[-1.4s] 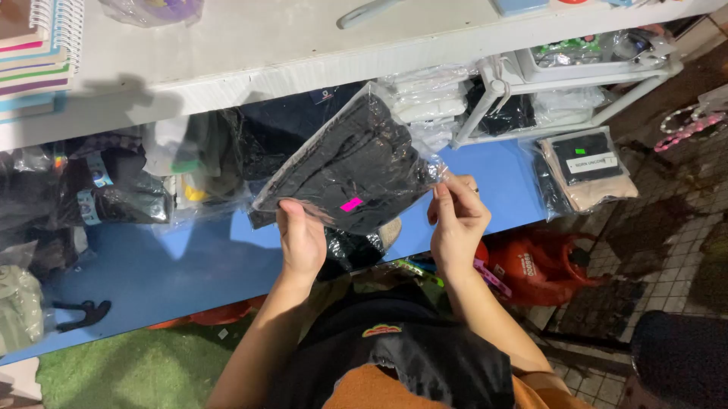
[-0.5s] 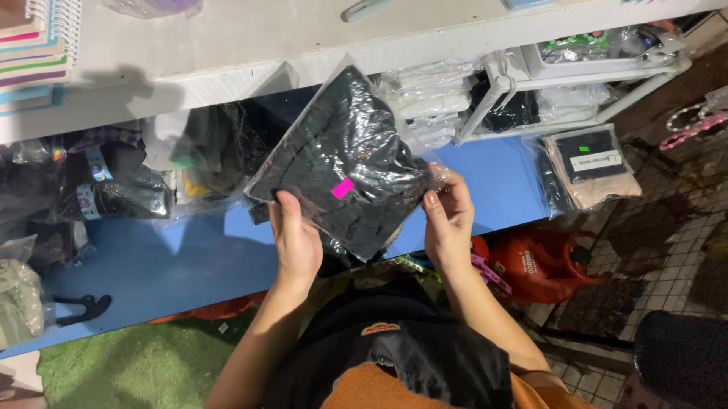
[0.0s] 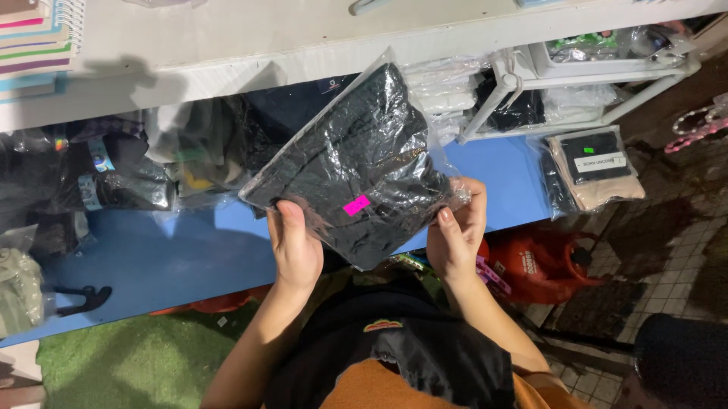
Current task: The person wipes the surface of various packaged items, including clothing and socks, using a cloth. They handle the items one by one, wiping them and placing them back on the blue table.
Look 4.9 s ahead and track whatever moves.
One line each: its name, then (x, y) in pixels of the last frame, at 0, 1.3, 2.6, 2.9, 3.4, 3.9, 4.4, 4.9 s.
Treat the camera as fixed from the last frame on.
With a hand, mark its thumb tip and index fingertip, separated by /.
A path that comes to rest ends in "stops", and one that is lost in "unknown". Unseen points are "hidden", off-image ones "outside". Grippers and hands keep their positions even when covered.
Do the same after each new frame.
small black packet with pink sticker: (355, 168) (405, 217) (530, 169) (514, 171) stops
small plain black packet: hidden (339, 203) (489, 172) (466, 167) stops
beige cloth: (392, 216) (392, 216) (392, 216) (392, 216) (378, 209) (391, 198) (369, 213) (280, 233)
bagged jeans with tan label: (290, 111) (290, 111) (290, 111) (290, 111) (309, 119) (313, 114) (322, 223) (323, 249)
left hand: (285, 206)/(289, 174) (341, 220)/(338, 208) (359, 230)/(354, 216) (277, 158)/(238, 155) (282, 148)/(257, 148) (285, 164)/(298, 166) (289, 268)/(283, 257) (275, 281)/(275, 279)
right hand: (442, 210)/(453, 184) (434, 225)/(413, 221) (527, 182)/(581, 209) (458, 206)/(470, 192) (405, 224)/(408, 220) (386, 219)/(409, 201) (392, 225)/(393, 214) (294, 242)/(283, 231)

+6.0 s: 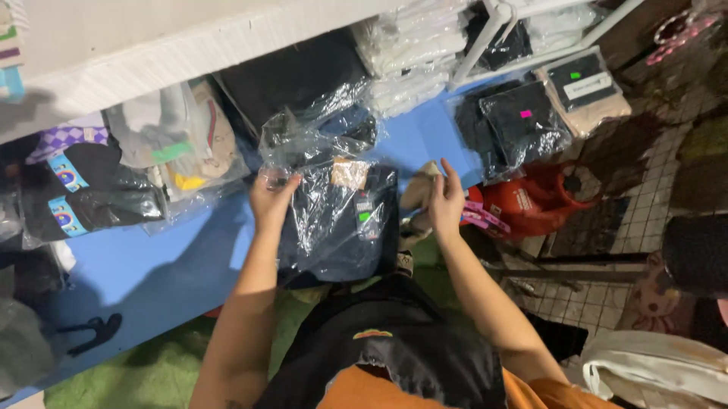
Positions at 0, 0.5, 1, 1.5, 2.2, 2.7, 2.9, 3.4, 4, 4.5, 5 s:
beige cloth: (420, 191) (334, 175) (331, 165) (374, 202) (423, 147) stops
bagged jeans with tan label: (339, 222) (335, 246) (333, 251) (327, 236) (284, 207) (307, 252) (303, 258) (301, 262) (307, 264) (280, 237) (279, 239)
left hand: (298, 178)/(276, 169) (280, 181)/(296, 192) (293, 196)/(311, 187) (275, 205)/(326, 202) (131, 213)/(208, 178) (211, 321)/(218, 321) (199, 331)/(213, 337) (209, 306)/(225, 319) (232, 312)/(252, 291) (189, 281)/(194, 281) (201, 262)/(202, 271)
right hand: (437, 177)/(441, 162) (324, 187)/(317, 156) (313, 187)/(305, 168) (372, 209)/(369, 202) (363, 152)/(351, 148) (410, 223)/(414, 211) (424, 216)/(426, 212) (412, 215)/(413, 215) (397, 244)/(379, 218) (356, 189)/(358, 195) (329, 188)/(340, 200)

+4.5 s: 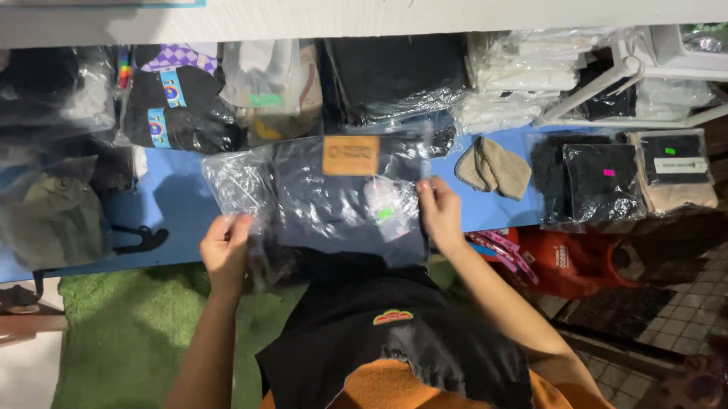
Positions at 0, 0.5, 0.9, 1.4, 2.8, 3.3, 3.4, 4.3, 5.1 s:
beige cloth: (493, 167) (493, 167) (493, 167) (497, 178) (378, 176) (399, 191) (382, 186) (418, 166) (491, 203)
bagged jeans with tan label: (347, 204) (335, 208) (313, 200) stops
large bagged black garment: (396, 74) (396, 74) (396, 74) (414, 77) (386, 173) (384, 190) (383, 191) (389, 195) (330, 189)
left hand: (244, 219)/(247, 221) (252, 207)/(249, 215) (268, 194)/(241, 179) (375, 100)/(356, 107) (354, 233)/(343, 206) (351, 234)/(348, 202) (352, 237)/(346, 200) (355, 178)/(359, 171) (288, 184)/(279, 165)
right hand: (422, 184)/(420, 190) (391, 176)/(396, 190) (441, 175)/(450, 169) (502, 190)/(506, 192) (377, 212)/(363, 180) (364, 239)/(352, 213) (351, 237)/(333, 207) (393, 187)/(388, 154) (507, 193)/(510, 190)

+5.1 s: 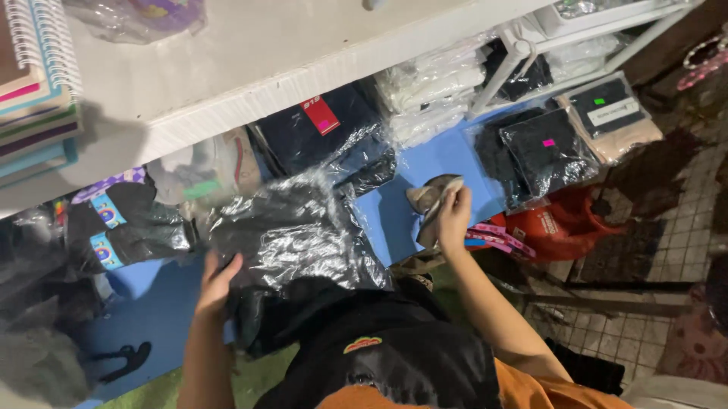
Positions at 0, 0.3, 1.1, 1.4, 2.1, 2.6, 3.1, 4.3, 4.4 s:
beige cloth: (435, 204) (351, 222) (409, 228) (410, 225) (388, 203) (314, 217) (399, 199) (297, 174) (309, 199)
large bagged black garment: (284, 244) (269, 266) (207, 300) stops
bagged navy garment with red tag: (315, 128) (315, 128) (322, 117) (328, 109) (331, 227) (342, 232) (340, 246) (233, 276) (229, 276)
left hand: (239, 256)/(228, 240) (249, 236)/(248, 213) (298, 130)/(291, 130) (308, 122)/(284, 104) (324, 270)/(307, 239) (328, 283)/(313, 257) (326, 284)/(313, 255) (296, 280)/(292, 262) (296, 281)/(293, 263)
right hand: (447, 189)/(450, 185) (356, 215)/(354, 210) (431, 206)/(413, 203) (431, 199)/(412, 196) (400, 221)/(384, 192) (303, 250)/(288, 220) (398, 220)/(390, 199) (296, 143)/(279, 149) (306, 163)/(292, 168)

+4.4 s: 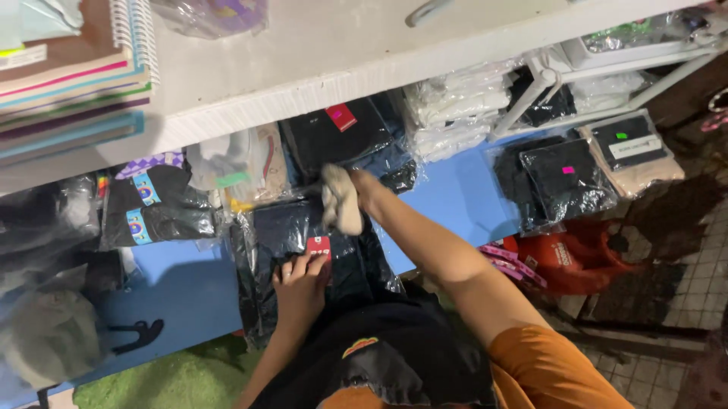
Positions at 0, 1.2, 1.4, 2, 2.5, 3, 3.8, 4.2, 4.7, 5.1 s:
beige cloth: (341, 199) (331, 155) (340, 211) (342, 221) (336, 195) (337, 210) (435, 214) (440, 214) (450, 214) (444, 230)
large bagged black garment: (250, 282) (250, 282) (250, 282) (250, 282) (250, 282) (250, 282) (250, 282) (250, 282) (250, 282) (265, 267)
bagged navy garment with red tag: (303, 248) (298, 254) (298, 254) (298, 254) (298, 254) (298, 254) (298, 254) (298, 254) (320, 258) (326, 264)
bagged black garment with red tag: (336, 136) (340, 132) (316, 195) (341, 224) (344, 244) (351, 240) (352, 188) (360, 117) (361, 136) (361, 136)
left hand: (323, 275)/(323, 257) (329, 269)/(324, 248) (279, 214)/(308, 208) (323, 254)/(314, 228) (324, 263)/(313, 237) (294, 250)/(311, 233) (316, 211)/(315, 196) (300, 116)/(283, 104) (264, 283)/(244, 288) (284, 293)/(271, 281)
right hand: (343, 164)/(330, 167) (339, 124)/(331, 131) (347, 174)/(344, 180) (329, 259)/(312, 232) (345, 207)/(331, 178) (325, 226)/(319, 197) (422, 234)/(429, 206) (423, 234)/(429, 207) (410, 223)/(419, 199) (360, 269)/(393, 244)

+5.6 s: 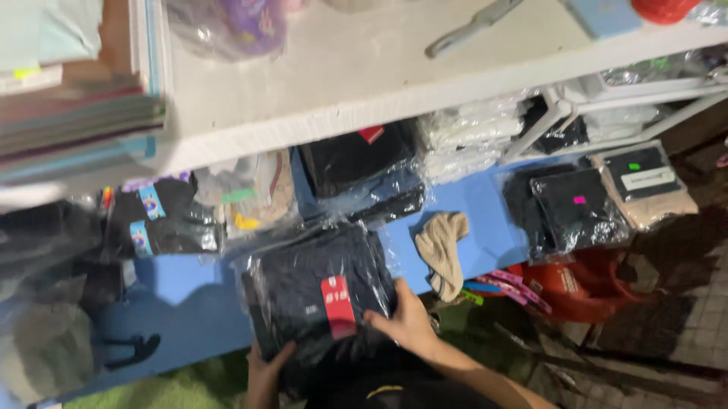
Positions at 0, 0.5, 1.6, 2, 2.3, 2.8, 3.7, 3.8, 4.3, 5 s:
beige cloth: (442, 251) (442, 251) (339, 249) (269, 286) (276, 290) (374, 296) (295, 252) (301, 247) (238, 308) (253, 297)
bagged navy garment with red tag: (318, 298) (336, 167) (348, 140) stops
bagged white and grey socks: (233, 180) (233, 180) (233, 180) (233, 180) (232, 169) (235, 236) (270, 298) (269, 299) (273, 295) (263, 292)
left hand: (293, 344)/(278, 327) (290, 156)/(272, 146) (270, 355)/(268, 346) (240, 275)/(215, 264) (223, 170)/(228, 184) (202, 278)/(210, 255) (231, 305)/(252, 299) (230, 307)/(253, 300) (220, 299)/(242, 290) (257, 334)/(254, 328)
right hand: (367, 315)/(390, 286) (374, 127)/(405, 104) (340, 262)/(348, 236) (275, 306)/(271, 275) (286, 303)/(277, 292) (417, 285)/(388, 266) (285, 259)/(279, 240) (300, 255)/(294, 231) (243, 343)/(225, 330) (256, 336)/(238, 310)

